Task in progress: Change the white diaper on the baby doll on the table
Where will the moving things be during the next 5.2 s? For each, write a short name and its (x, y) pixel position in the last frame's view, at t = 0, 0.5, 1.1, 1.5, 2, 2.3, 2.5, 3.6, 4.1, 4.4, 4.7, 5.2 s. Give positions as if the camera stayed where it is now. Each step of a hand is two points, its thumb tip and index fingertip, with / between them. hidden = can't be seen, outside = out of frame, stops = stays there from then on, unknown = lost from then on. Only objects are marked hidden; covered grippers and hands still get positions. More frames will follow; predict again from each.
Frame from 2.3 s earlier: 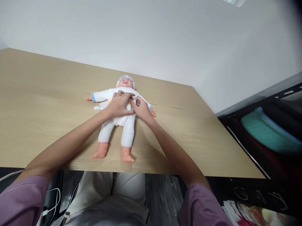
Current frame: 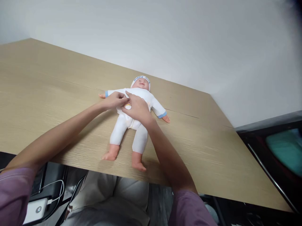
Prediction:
left hand: (130, 100)/(123, 104) (128, 97)/(126, 95) (125, 97)/(124, 96) (130, 130)/(126, 131) (131, 124)/(122, 125) (131, 123)/(126, 123) (131, 123)/(127, 122) (131, 121)/(123, 115) (132, 116)/(129, 115) (132, 116)/(128, 116) (128, 118)/(124, 117) (117, 97)/(116, 94)
right hand: (123, 107)/(124, 93) (129, 99)/(127, 92) (137, 101)/(128, 94) (130, 147)/(125, 146) (133, 127)/(136, 128) (135, 129)/(136, 126) (134, 130)/(135, 126) (138, 125)/(139, 126) (140, 122)/(141, 126) (140, 122)/(142, 122) (140, 126)/(141, 122) (154, 108)/(152, 104)

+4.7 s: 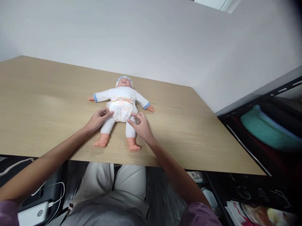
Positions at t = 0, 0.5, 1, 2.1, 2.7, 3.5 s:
baby doll in white outfit: (122, 105) (122, 106) (122, 105) outside (117, 211) (116, 211)
white diaper with orange print: (121, 110) (121, 110) (121, 110) (121, 110) (129, 223) outside
left hand: (115, 112)/(114, 113) (105, 97)/(105, 95) (105, 94)/(105, 92) outside outside/(92, 210) outside/(127, 225)
right hand: (128, 119)/(129, 116) (138, 103)/(136, 100) (135, 108)/(130, 100) (155, 199)/(146, 183) (134, 199)/(130, 191) (125, 202)/(121, 193)

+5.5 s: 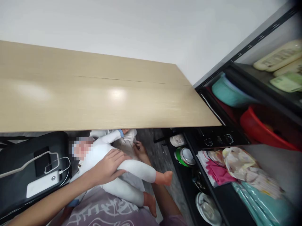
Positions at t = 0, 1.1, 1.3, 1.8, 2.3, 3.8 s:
baby doll in white outfit: (109, 166) (106, 165) (108, 166) (105, 168) (110, 165) (114, 90)
left hand: (127, 170)/(135, 159) (127, 170)/(135, 160) (125, 176)/(132, 165) (86, 181)/(78, 169) (81, 177)/(70, 161) (98, 81)/(93, 79)
right hand: (134, 143)/(135, 141) (126, 142)/(126, 133) (114, 142)/(109, 134) (106, 145)/(103, 142) (124, 140)/(118, 130) (129, 85)/(131, 83)

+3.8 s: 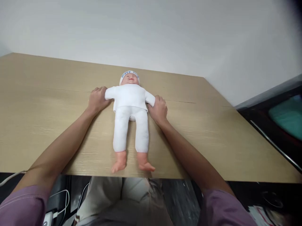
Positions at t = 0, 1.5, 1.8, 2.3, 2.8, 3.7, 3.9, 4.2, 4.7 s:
baby doll in white outfit: (130, 109) (129, 93) stops
white diaper with orange print: (155, 196) (155, 196) (155, 196) (150, 202) (152, 216) (131, 211) (132, 209) (131, 193) (129, 179)
left hand: (113, 98)/(107, 94) (107, 95)/(102, 82) (120, 119)/(123, 114) (139, 194)/(134, 191) outside/(149, 208) (131, 211)/(128, 180) (131, 225)/(131, 194) (113, 172)/(117, 168) (127, 134)/(147, 136)
right hand: (150, 103)/(153, 100) (149, 101)/(155, 88) (152, 115)/(153, 102) (159, 192)/(160, 184) outside/(157, 210) (123, 197)/(126, 170) (118, 178)/(123, 154) (119, 175)/(122, 152) (119, 176)/(123, 152)

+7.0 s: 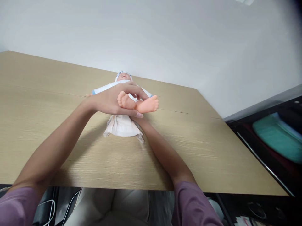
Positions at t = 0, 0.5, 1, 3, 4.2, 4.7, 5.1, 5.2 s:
baby doll in white outfit: (125, 95) (123, 95) (124, 104) (123, 112) stops
white diaper with orange print: hidden hidden (123, 128) hidden (122, 114) stops
left hand: (140, 117)/(147, 105) (139, 122)/(146, 110) (113, 135)/(120, 125) unknown

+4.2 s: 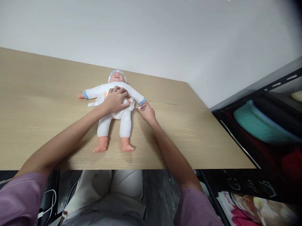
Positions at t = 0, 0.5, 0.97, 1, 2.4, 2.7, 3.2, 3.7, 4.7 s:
left hand: (129, 103)/(130, 99) (130, 107)/(129, 98) (130, 108)/(129, 94) (130, 108)/(129, 93) (96, 105)/(91, 103) (97, 106)/(91, 105) (101, 95)/(96, 101) (106, 89)/(105, 100) (108, 96)/(103, 100)
right hand: (136, 108)/(140, 109) (133, 98)/(135, 104) (128, 103)/(123, 98) (128, 104)/(123, 97) (103, 101)/(102, 87) (103, 101)/(103, 88) (103, 101)/(103, 88) (107, 96)/(104, 87) (110, 95)/(104, 87)

